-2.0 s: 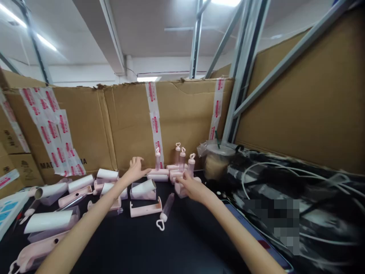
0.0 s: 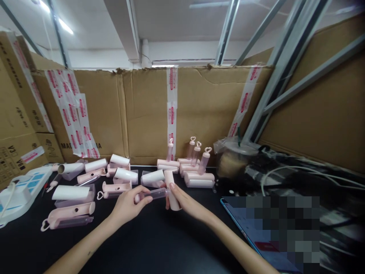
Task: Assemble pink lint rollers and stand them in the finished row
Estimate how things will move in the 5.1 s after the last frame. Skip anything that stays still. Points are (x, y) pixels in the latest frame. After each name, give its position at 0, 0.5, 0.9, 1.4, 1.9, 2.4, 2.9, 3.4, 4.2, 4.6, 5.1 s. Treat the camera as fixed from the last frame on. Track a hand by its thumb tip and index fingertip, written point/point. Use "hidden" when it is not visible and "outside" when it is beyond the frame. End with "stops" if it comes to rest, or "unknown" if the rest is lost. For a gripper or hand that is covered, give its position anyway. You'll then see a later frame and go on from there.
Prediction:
pink roller frame: (172, 190) (170, 191) (168, 185) (166, 182) (157, 210) stops
translucent handle with heart loop: (153, 195) (151, 196) (155, 200) (157, 205) (154, 237) (157, 240) stops
white adhesive roll: (153, 178) (153, 178) (153, 178) (153, 178) (153, 178) (156, 178) (144, 186) (142, 185) (147, 192) (151, 195) (146, 194)
round pink end cap: hidden hidden hidden hidden hidden hidden hidden hidden (165, 184) (161, 182) (142, 178)
left hand: (150, 197)/(149, 194) (150, 199)/(148, 193) (152, 196)/(151, 210) (154, 197)/(158, 214) (158, 226)/(147, 237) (145, 190)/(142, 176) (144, 193)/(142, 182) (144, 192)/(141, 182) (149, 200)/(147, 188) (152, 204)/(151, 190) (148, 195)/(140, 175)
right hand: (171, 183)/(161, 186) (168, 188)/(162, 185) (169, 189)/(163, 185) (168, 191)/(163, 183) (155, 196)/(153, 193) (163, 178)/(160, 169) (161, 187)/(159, 184) (161, 188)/(158, 184) (164, 174)/(163, 177) (159, 178)/(155, 178) (161, 187)/(157, 187)

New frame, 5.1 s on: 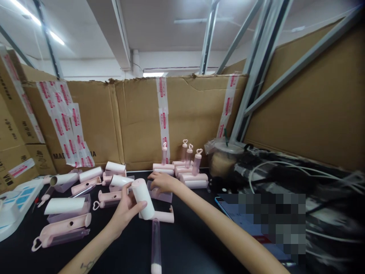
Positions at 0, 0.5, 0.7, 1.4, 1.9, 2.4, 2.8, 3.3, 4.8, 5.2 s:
pink roller frame: (161, 217) (161, 217) (161, 217) (161, 217) (161, 217) (161, 217) (153, 203) (153, 207) (145, 214) (145, 214)
translucent handle with heart loop: (156, 247) (156, 247) (156, 247) (156, 247) (156, 247) (156, 247) (158, 240) (168, 239) (160, 239) (160, 239)
white adhesive roll: (143, 199) (134, 188) (136, 189) (138, 193) (137, 195) (162, 174) (158, 191) (154, 197) (150, 188) (150, 188)
round pink end cap: (138, 183) (120, 184) (120, 189) (121, 194) (118, 198) (148, 165) (142, 193) (142, 202) (134, 182) (133, 183)
left hand: (144, 199)/(136, 180) (134, 188)/(120, 181) (137, 192)/(119, 184) (139, 197)/(119, 187) (140, 201)/(118, 193) (149, 224)/(142, 199) (150, 211)/(144, 194) (141, 190)/(148, 193) (136, 189)/(136, 177) (135, 194)/(135, 177)
right hand: (157, 191)/(154, 191) (156, 181)/(149, 179) (154, 188)/(145, 184) (156, 194)/(151, 183) (152, 205)/(152, 181) (173, 174)/(167, 174) (165, 182)/(168, 185) (159, 192)/(160, 189) (158, 196)/(161, 188) (158, 198)/(162, 188)

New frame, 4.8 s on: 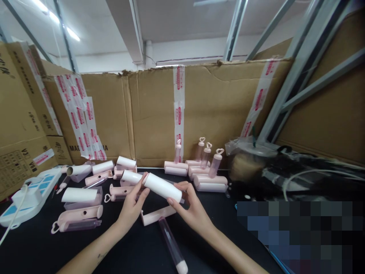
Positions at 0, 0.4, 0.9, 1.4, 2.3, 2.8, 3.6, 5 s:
pink roller frame: (158, 216) (158, 216) (158, 216) (161, 209) (169, 216) (165, 210) (163, 207) (158, 210)
translucent handle with heart loop: (172, 245) (172, 245) (172, 245) (171, 243) (162, 247) (160, 244) (156, 240) (156, 242)
white adhesive roll: (163, 188) (164, 188) (161, 188) (175, 177) (168, 196) (166, 196) (165, 191) (156, 197)
round pink end cap: (145, 180) (145, 181) (150, 176) (161, 167) (150, 196) (148, 194) (147, 187) (141, 194)
left hand: (147, 188)/(147, 175) (147, 193)/(147, 175) (138, 180)/(142, 169) (153, 216)/(154, 209) (159, 203)/(156, 187) (146, 189)/(149, 178) (144, 189)/(147, 178) (148, 188)/(150, 187)
right hand: (171, 198)/(175, 189) (172, 200)/(177, 189) (173, 189)/(169, 186) (187, 179)/(182, 174) (174, 188)/(179, 191) (172, 198)/(176, 191) (174, 187)/(174, 187) (173, 193)/(175, 197)

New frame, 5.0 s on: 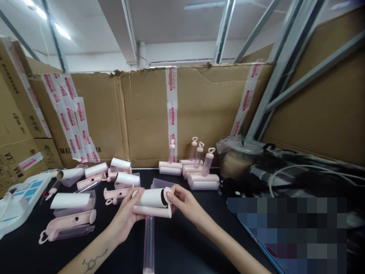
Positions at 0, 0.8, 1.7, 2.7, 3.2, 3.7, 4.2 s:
pink roller frame: (152, 212) (155, 216) (154, 218) (155, 220) stops
translucent handle with heart loop: (149, 245) (156, 249) (157, 251) (153, 254) (153, 253) (152, 257) (152, 258)
white adhesive roll: (151, 198) (150, 200) (150, 203) (152, 205) stops
round pink end cap: (168, 196) (166, 196) (158, 202) (163, 204) stops
left hand: (142, 190)/(144, 188) (141, 191)/(149, 192) (143, 191)/(155, 198) (146, 195)/(150, 199) stops
right hand: (167, 193)/(169, 197) (167, 200)/(162, 191) (162, 207)/(158, 202) (164, 206)/(175, 203) (162, 198)/(176, 204) stops

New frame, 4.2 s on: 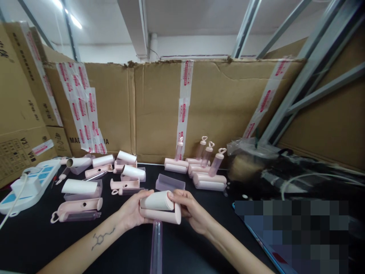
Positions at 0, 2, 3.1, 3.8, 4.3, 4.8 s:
pink roller frame: (161, 215) (160, 234) (161, 231) (161, 217) (168, 195) (167, 190)
translucent handle with heart loop: (157, 248) (167, 257) (170, 257) (177, 246) (163, 224) (166, 229)
white adhesive roll: (157, 201) (153, 224) (157, 220) (154, 206) (169, 183) (166, 178)
round pink end cap: (170, 200) (167, 211) (169, 208) (170, 196) (189, 185) hidden
left hand: (153, 190)/(153, 193) (163, 200)/(160, 215) (162, 192)/(163, 211) (153, 174)/(157, 181) (160, 195)/(158, 174) (154, 184)/(159, 178)
right hand: (169, 193)/(184, 203) (163, 198)/(163, 208) (173, 190)/(168, 206) (167, 204)/(166, 187) (179, 186)/(179, 186) (182, 198)/(167, 193)

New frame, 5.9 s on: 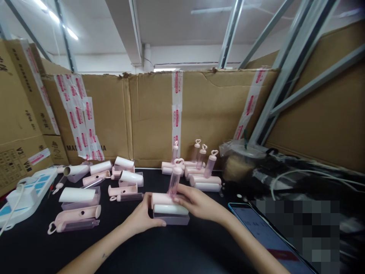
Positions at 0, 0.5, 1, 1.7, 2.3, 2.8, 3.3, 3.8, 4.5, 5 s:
pink roller frame: (167, 199) (170, 208) (176, 174) (177, 170) stops
translucent handle with heart loop: (175, 180) (173, 191) (178, 160) (179, 157) stops
white adhesive roll: (170, 209) (168, 217) (176, 180) (177, 176) stops
translucent purple cover: (171, 218) (170, 221) (176, 182) (176, 178) stops
pink roller frame: (123, 191) (123, 191) (123, 191) (123, 191) (128, 190) (142, 199) (147, 211) (145, 215) (140, 208) (156, 190)
translucent handle with heart loop: (127, 198) (127, 198) (127, 198) (111, 204) (190, 213) (204, 207) (181, 212) (170, 212) (167, 214) (197, 200)
left hand: (165, 223)/(157, 198) (163, 223)/(158, 200) (166, 229)/(154, 194) (155, 208)/(154, 217) (121, 197)/(126, 190) (138, 203)/(142, 188) (145, 186)/(154, 191) (149, 192)/(156, 201) (141, 192)/(149, 199) (140, 181)/(140, 172)
right hand: (175, 199)/(172, 198) (175, 219)/(170, 191) (174, 166)/(175, 163) (141, 205)/(139, 197) (183, 185)/(180, 185) (181, 188)/(175, 186) (163, 224)/(157, 213) (167, 223)/(157, 213) (157, 222)/(151, 209) (168, 197)/(164, 199)

